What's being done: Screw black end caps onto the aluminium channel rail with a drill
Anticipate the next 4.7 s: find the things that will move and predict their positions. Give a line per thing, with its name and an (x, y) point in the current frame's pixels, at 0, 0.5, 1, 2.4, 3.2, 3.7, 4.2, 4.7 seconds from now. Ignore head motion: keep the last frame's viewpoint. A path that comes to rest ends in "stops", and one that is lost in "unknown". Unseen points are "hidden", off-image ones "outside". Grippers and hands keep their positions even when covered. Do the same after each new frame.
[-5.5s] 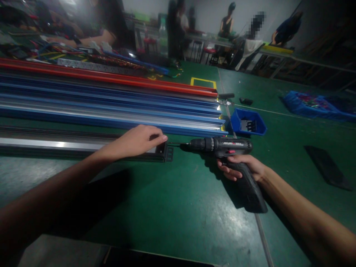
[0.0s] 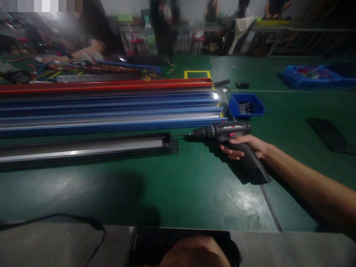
black cordless drill: (234, 137) (233, 138) (243, 149) (235, 138) stops

